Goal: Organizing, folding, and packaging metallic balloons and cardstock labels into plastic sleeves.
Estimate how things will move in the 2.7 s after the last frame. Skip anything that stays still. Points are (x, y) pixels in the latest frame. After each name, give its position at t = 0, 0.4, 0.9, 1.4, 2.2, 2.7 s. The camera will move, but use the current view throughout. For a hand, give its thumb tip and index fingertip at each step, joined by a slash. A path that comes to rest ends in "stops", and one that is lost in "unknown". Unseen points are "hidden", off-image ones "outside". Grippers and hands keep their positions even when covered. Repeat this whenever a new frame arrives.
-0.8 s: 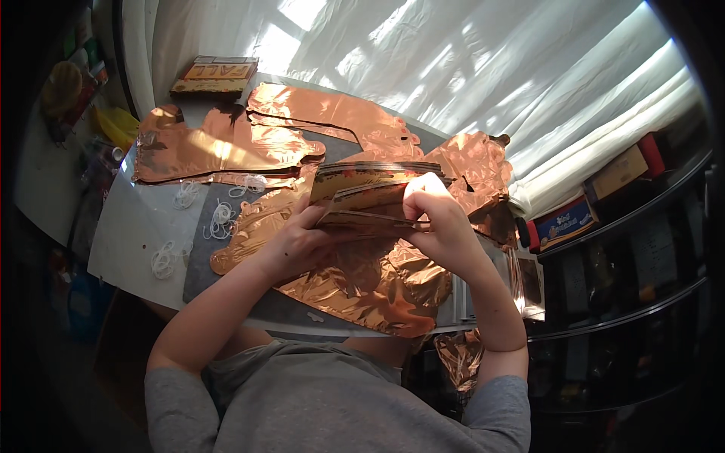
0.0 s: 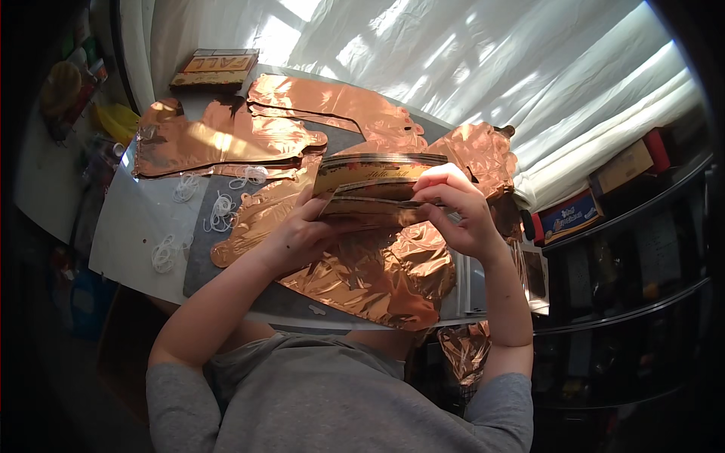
stack of printed cardstock labels: (374, 188) (372, 186) (373, 189) (375, 189) (391, 199) (378, 196)
right hand: (420, 216)/(421, 201) (415, 222)/(419, 201) (411, 222)/(419, 207) (406, 229)/(408, 215) (567, 132)/(578, 118) (419, 182)/(393, 165)

